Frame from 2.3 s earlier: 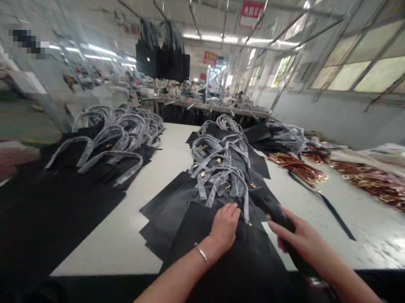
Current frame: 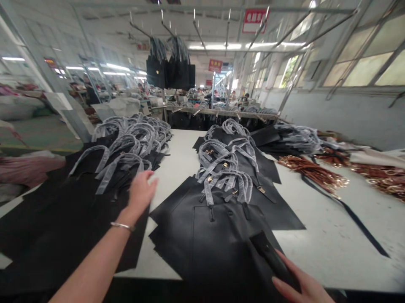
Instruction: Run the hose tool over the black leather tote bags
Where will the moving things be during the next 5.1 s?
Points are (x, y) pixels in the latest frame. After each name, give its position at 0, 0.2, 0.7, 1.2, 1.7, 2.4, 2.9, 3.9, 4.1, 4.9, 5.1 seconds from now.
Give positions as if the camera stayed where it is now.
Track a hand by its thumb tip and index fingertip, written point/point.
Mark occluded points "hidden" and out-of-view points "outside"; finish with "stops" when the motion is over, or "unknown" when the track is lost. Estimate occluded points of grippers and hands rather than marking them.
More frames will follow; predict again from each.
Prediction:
black hose tool: hidden (259, 243) (249, 251) (245, 249) (246, 244) (260, 252) (259, 252) (257, 256) (252, 270) (242, 260) (240, 257)
black leather tote bag: (225, 251) (220, 250) (224, 267) (233, 274) (232, 273) (236, 275) (235, 276) (241, 289) (242, 291) stops
left hand: (156, 181)/(153, 177) (207, 213)/(204, 207) (221, 225)/(216, 225) (226, 231)/(220, 229) (225, 236)/(224, 228) (231, 244)/(231, 244) (233, 245)/(229, 245) (227, 272)/(228, 263) (226, 271)/(225, 268) (225, 269)/(221, 272) (224, 267)/(220, 270)

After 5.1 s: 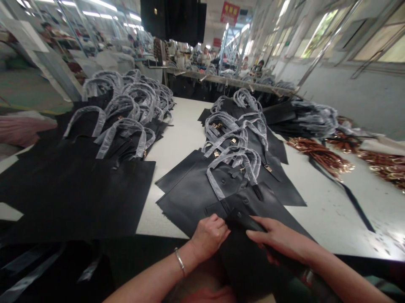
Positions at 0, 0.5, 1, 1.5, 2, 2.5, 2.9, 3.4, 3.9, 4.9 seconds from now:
black hose tool: (248, 226) (248, 225) (257, 208) (258, 217) (256, 214) (255, 213) (256, 214) (255, 214) (257, 217) (247, 198)
black leather tote bag: (244, 252) (245, 251) (240, 240) (238, 239) (236, 236) (235, 235) (235, 236) (236, 238) (243, 245) (246, 240)
left hand: (229, 231)/(225, 234) (229, 230)/(224, 233) (225, 212)/(227, 211) (231, 209)/(227, 211) (230, 208)/(229, 208) (229, 195)/(227, 201) (234, 216)/(231, 215) (233, 213)/(231, 216) (237, 258)/(236, 236) (229, 262)/(237, 237)
right hand: (248, 231)/(243, 220) (245, 231)/(242, 227) (257, 217)/(257, 199) (259, 225)/(259, 208) (258, 224)/(258, 208) (257, 223)/(258, 208) (257, 224)/(257, 208) (257, 224)/(257, 208) (259, 226)/(258, 208) (243, 209)/(239, 200)

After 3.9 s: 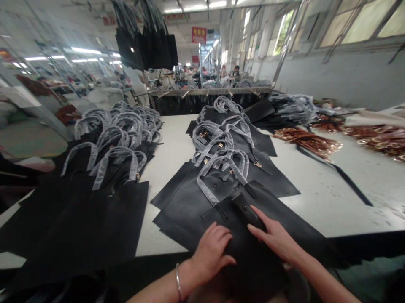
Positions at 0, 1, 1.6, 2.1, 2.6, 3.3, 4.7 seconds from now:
black hose tool: (249, 215) (233, 199) (217, 214) (207, 226) (210, 194) (258, 202) (262, 198)
black leather tote bag: (240, 246) (242, 240) (239, 244) (237, 246) (236, 235) (225, 241) (231, 237)
left hand: (237, 261)/(233, 238) (230, 266)/(233, 239) (227, 262)/(232, 242) (226, 259)/(232, 245) (226, 261)/(233, 244) (188, 232)/(199, 232) (244, 218)/(243, 208)
right hand: (251, 223)/(250, 206) (230, 209)/(228, 202) (215, 223)/(212, 213) (206, 236)/(207, 230) (205, 205)/(207, 194) (252, 202)/(251, 203) (256, 194)/(260, 199)

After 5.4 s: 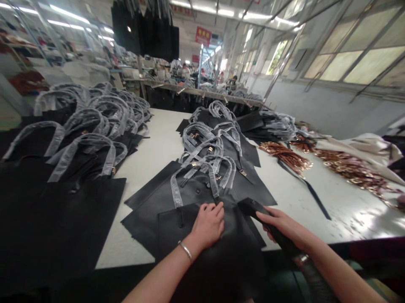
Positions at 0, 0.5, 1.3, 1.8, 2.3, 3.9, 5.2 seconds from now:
black hose tool: (259, 214) (301, 271) (288, 250) (281, 237) (253, 226) hidden (234, 241)
black leather tote bag: (212, 251) (207, 233) (207, 231) (208, 229) (211, 234) (212, 239) (207, 249)
left hand: (224, 221)/(225, 211) (222, 206)/(225, 198) (253, 229)/(252, 215) (255, 231)/(252, 215) (192, 202)/(191, 197) (222, 194)/(224, 190) (206, 232)/(210, 231)
right hand: (255, 212)/(257, 216) (298, 271)/(290, 268) (284, 245)/(281, 249) (279, 239)/(276, 236) (253, 237)/(253, 223) unknown

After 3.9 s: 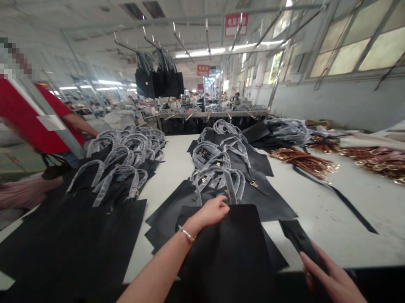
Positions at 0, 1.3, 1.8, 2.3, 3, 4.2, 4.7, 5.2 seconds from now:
black hose tool: hidden (244, 255) (247, 251) (250, 247) (246, 248) (253, 231) (256, 230) (237, 223)
black leather tote bag: (221, 252) (218, 265) (208, 235) (213, 257) (213, 261) (216, 260) (214, 262) (211, 251)
left hand: (227, 206)/(230, 203) (218, 247)/(221, 246) (220, 241)/(224, 242) (235, 249)/(231, 241) (234, 252)/(234, 245) (232, 251)/(232, 247) (212, 202)/(216, 203) (216, 247)/(217, 232)

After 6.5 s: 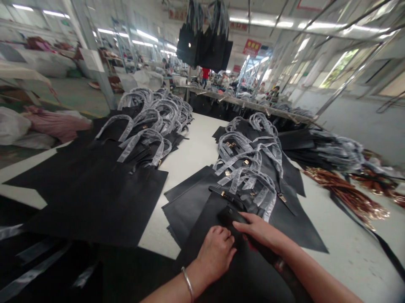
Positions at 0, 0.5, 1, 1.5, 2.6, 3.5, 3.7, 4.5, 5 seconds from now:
black hose tool: (235, 221) (219, 195) (258, 230) (264, 234) (278, 245) (246, 241) (235, 267) (247, 237) (244, 223)
black leather tote bag: (231, 257) (231, 257) (231, 250) (219, 234) (119, 190) stops
black leather tote bag: hidden hidden hidden hidden (234, 267) (234, 267) (234, 267) (230, 261) (230, 257)
left hand: (235, 250)/(235, 244) (231, 245)/(234, 237) (220, 224)/(207, 205) (194, 184)/(192, 180) (246, 274)/(239, 238) (224, 214)/(222, 212) (225, 211)/(223, 215) (227, 204)/(224, 209) (228, 204)/(225, 208)
right hand: (233, 224)/(232, 224) (213, 192)/(215, 195) (254, 229)/(252, 228) (268, 248)/(265, 228) (276, 242)/(270, 239) (246, 255)/(242, 234) (245, 299)/(239, 254) (247, 246)/(241, 227) (245, 233)/(242, 217)

